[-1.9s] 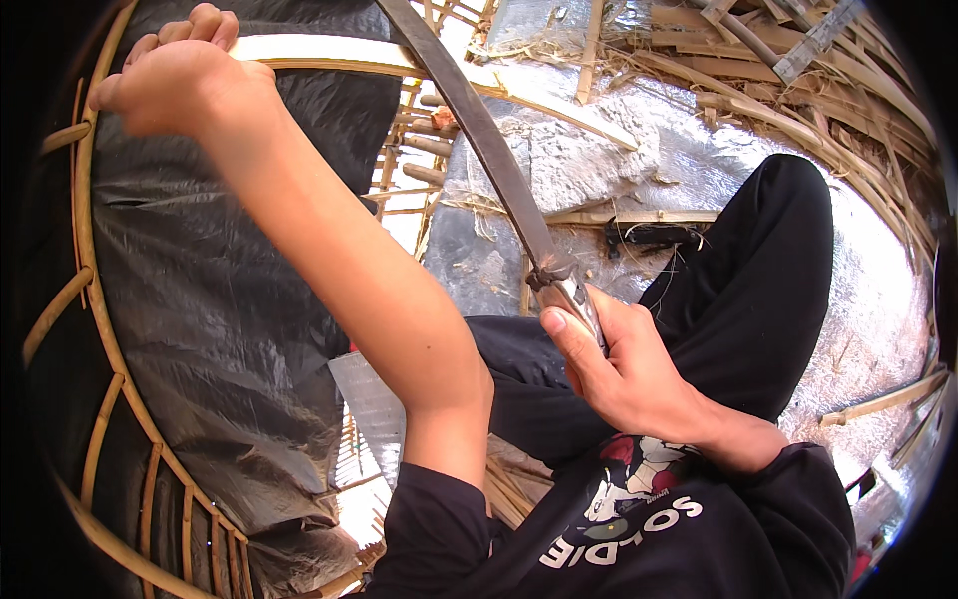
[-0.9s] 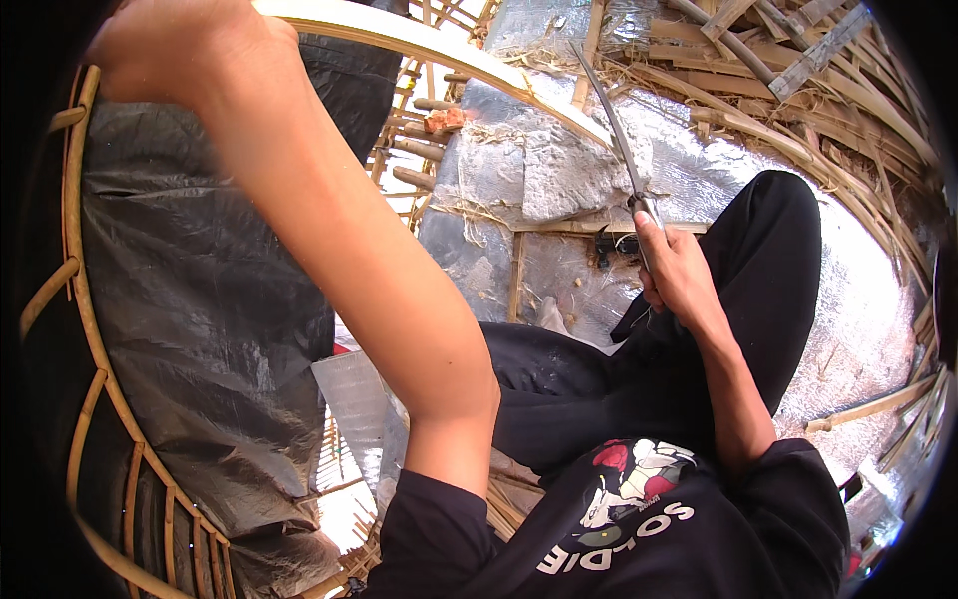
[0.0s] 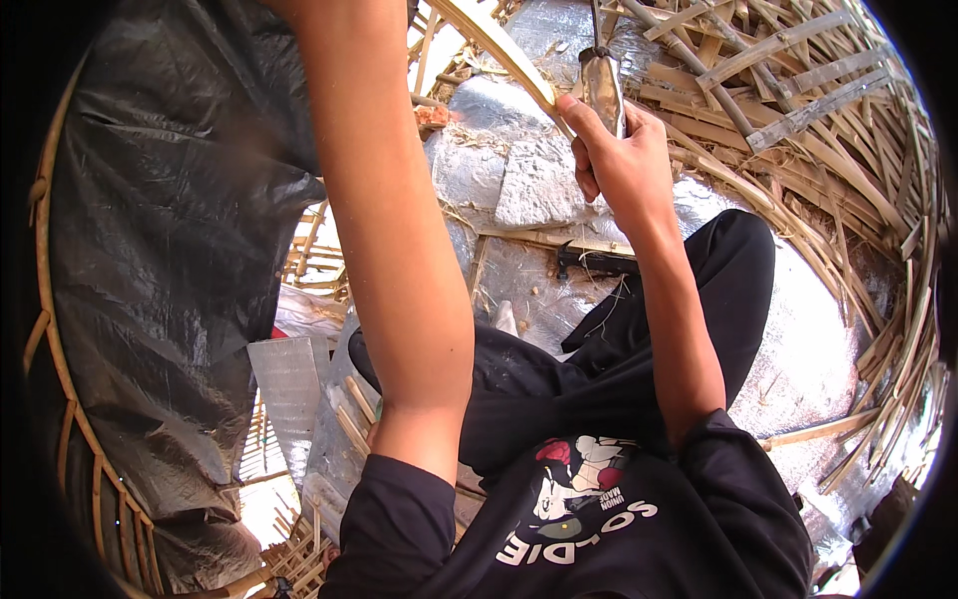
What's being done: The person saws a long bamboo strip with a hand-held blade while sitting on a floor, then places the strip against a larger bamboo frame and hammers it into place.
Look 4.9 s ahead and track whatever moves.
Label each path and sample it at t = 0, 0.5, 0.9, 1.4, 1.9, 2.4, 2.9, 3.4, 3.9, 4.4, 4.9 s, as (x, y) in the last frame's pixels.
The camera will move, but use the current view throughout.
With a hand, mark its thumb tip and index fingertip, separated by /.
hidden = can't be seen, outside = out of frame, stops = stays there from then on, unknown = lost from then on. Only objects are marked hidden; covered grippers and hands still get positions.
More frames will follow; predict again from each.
long machete knife: (597, 37) (602, 38) (593, 40) (667, 75) (596, 120) (587, 128) (556, 94) (544, 87) (529, 94) (545, 85) (514, 97)
single flat bamboo strip: (482, 30) (484, 22) (494, 8) (517, 6) (485, 9) (486, 24) (490, 14) (467, 27) (455, 34) (455, 46) (445, 59)
right hand: (561, 99)/(577, 139) (560, 103)/(575, 140) (564, 118)/(575, 145) (709, 169)/(644, 236) (619, 172)/(591, 225) (603, 171)/(582, 221) (587, 154)/(562, 215) (581, 148)/(553, 216) (557, 151)/(540, 224) (564, 154)/(560, 219) (540, 159)/(552, 227)

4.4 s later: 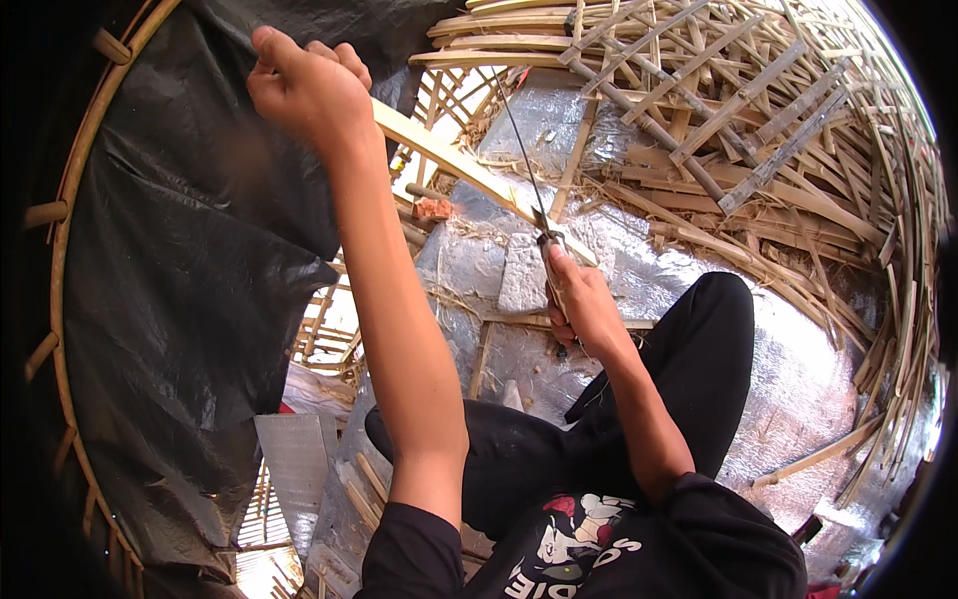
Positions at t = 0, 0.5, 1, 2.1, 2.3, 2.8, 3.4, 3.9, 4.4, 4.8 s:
long machete knife: (534, 187) (509, 201) (510, 198) (592, 258) (571, 243) (392, 334) (387, 518) (398, 531) (412, 535) (416, 532)
single flat bamboo strip: (461, 165) (453, 176) (460, 163) (363, 444) (356, 471) (445, 569) outside outside outside (436, 577)
left hand: (261, 29)/(295, 64) (239, 55)/(275, 92) (249, 34)/(284, 77) (266, 509)/(246, 507) (368, 449)/(344, 440) (561, 493)/(530, 477) (543, 515)/(518, 503) (552, 504)/(530, 492) (551, 497)/(534, 490) (549, 494)/(538, 488)
right hand: (553, 248)/(553, 304) (534, 254)/(546, 312) (532, 263)/(542, 324) (589, 267)/(602, 288) (574, 286)/(593, 305) (423, 406)/(451, 399) (425, 554)/(431, 541) (441, 554)/(442, 544) (435, 554)/(438, 544) (419, 549)/(422, 541)

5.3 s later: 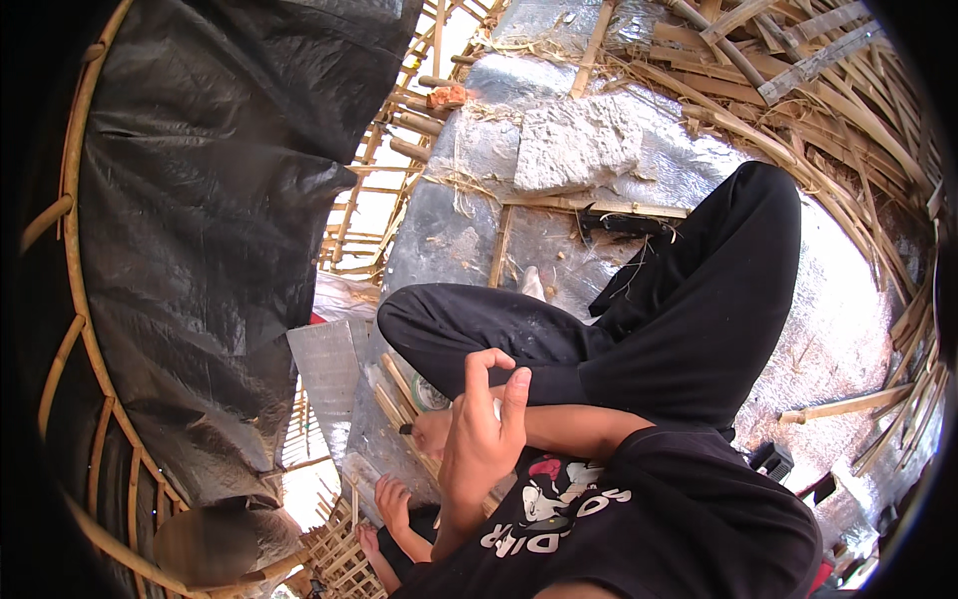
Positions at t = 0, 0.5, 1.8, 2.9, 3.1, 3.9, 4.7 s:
single flat bamboo strip: (425, 432) (418, 351) (562, 172) (732, 97) (743, 102) (735, 99) (721, 103)
left hand: (522, 374)/(503, 362) (448, 298)/(424, 291) (804, 188)/(779, 142) (516, 220)/(496, 219) (514, 220)/(499, 215) (494, 226)/(489, 215) (511, 197)/(498, 213)
right hand: (404, 458)/(404, 462) (613, 241)/(630, 212) (575, 212)/(567, 157) (785, 98)/(769, 95) (797, 102)/(779, 101) (790, 99)/(770, 97) (781, 94)/(762, 96)

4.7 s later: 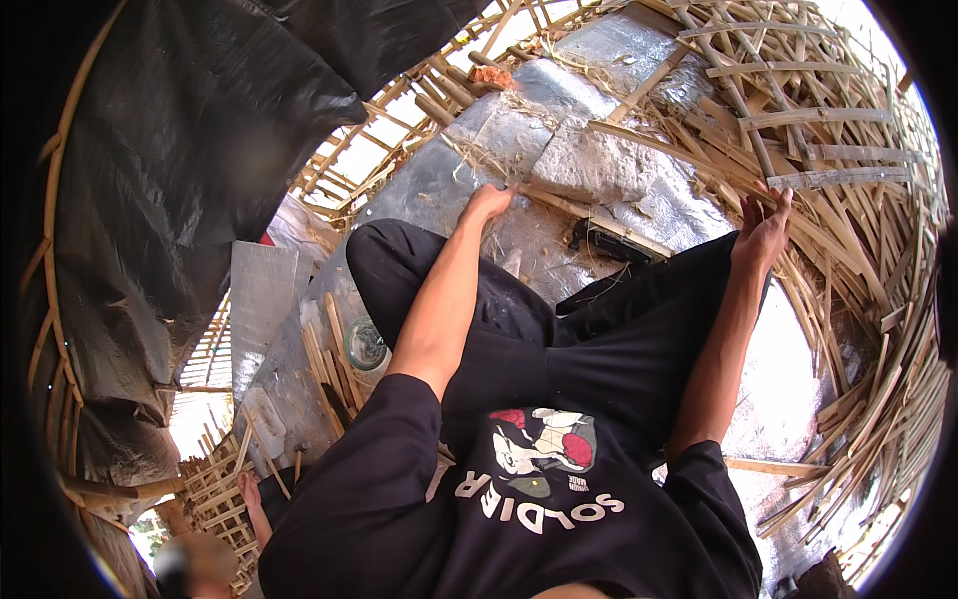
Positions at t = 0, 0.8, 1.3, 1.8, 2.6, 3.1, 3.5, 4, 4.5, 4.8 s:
single flat bamboo strip: (737, 180) (753, 179) (813, 199) (825, 212) (661, 65) (691, 96) (679, 73) (698, 91) (736, 110) (732, 115)
L-shaped joined bamboo strips: (581, 211) (573, 199) (554, 101) outside hidden outside outside outside outside outside
left hand: (517, 189)/(496, 199) (497, 147)/(471, 171) outside/(423, 39) unknown
right hand: (789, 191)/(772, 188) (809, 205)/(791, 196) (837, 216)/(825, 200) (808, 179)/(806, 166) outside/(655, 13) (728, 63)/(695, 62) (695, 52)/(667, 50) (722, 60)/(697, 45) (774, 76)/(757, 69) (770, 74)/(753, 72)

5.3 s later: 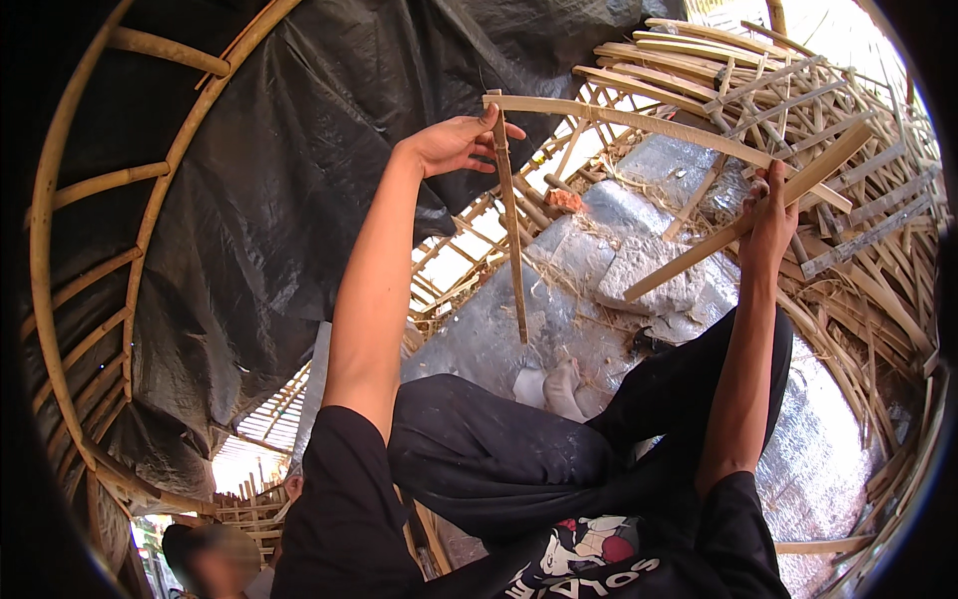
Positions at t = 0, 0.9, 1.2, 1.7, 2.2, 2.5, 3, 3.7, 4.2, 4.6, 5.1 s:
single flat bamboo strip: (753, 219) (753, 221) (740, 214) (710, 104) (688, 178) (712, 165) (679, 142) (666, 125) (675, 155) (691, 158) (660, 159)
L-shaped joined bamboo strips: (671, 129) (665, 134) (654, 139) (603, 51) (547, 251) (514, 280) (615, 135) (609, 105) (599, 120) (598, 128) (588, 131)
left hand: (496, 105)/(520, 140) (493, 110)/(521, 141) (481, 134)/(500, 158) (430, 134)/(451, 157) (431, 93)/(454, 110) (461, 129)/(475, 151) (544, 75)/(544, 79) (602, 129)/(591, 121) (506, 147)/(502, 160) (511, 171)/(517, 184) (477, 177)/(489, 191)
right hand: (779, 166)/(770, 167) (777, 168)/(767, 172) (764, 157)/(753, 165) (703, 21)/(700, 35) outside/(638, 7) (656, 75)/(667, 88) (651, 117)/(661, 133) (631, 83)/(639, 95) (652, 82)/(653, 90) (666, 95)/(666, 100) (634, 106)/(635, 121)

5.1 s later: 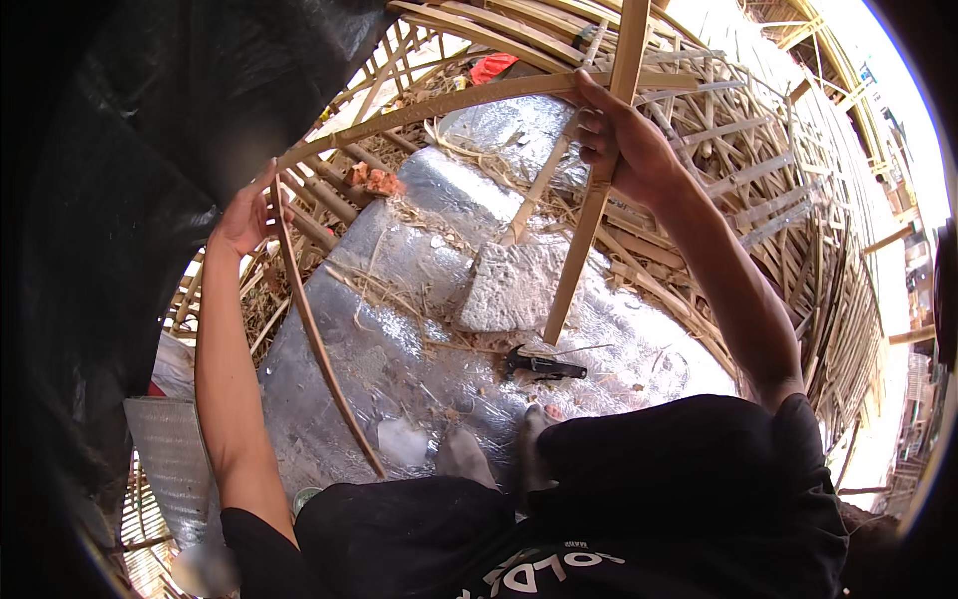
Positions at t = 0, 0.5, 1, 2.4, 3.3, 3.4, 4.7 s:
single flat bamboo strip: (603, 165) (659, 242) (592, 306) (586, 331) (588, 346) stops
L-shaped joined bamboo strips: (479, 94) (478, 220) (486, 291) (425, 318) (440, 315) (438, 320) (423, 323)
left hand: (278, 159)/(295, 176) (326, 281)/(338, 284) (441, 313)/(405, 295) (383, 345)/(395, 324) (418, 338)/(424, 322) (417, 340)/(423, 324) (281, 433)/(273, 429)
right hand: (583, 80)/(570, 98) (630, 184)/(614, 189) (550, 265)/(540, 283) (579, 345)/(578, 309) (573, 315)/(577, 273) (567, 303)/(568, 262) (553, 286)/(546, 255)

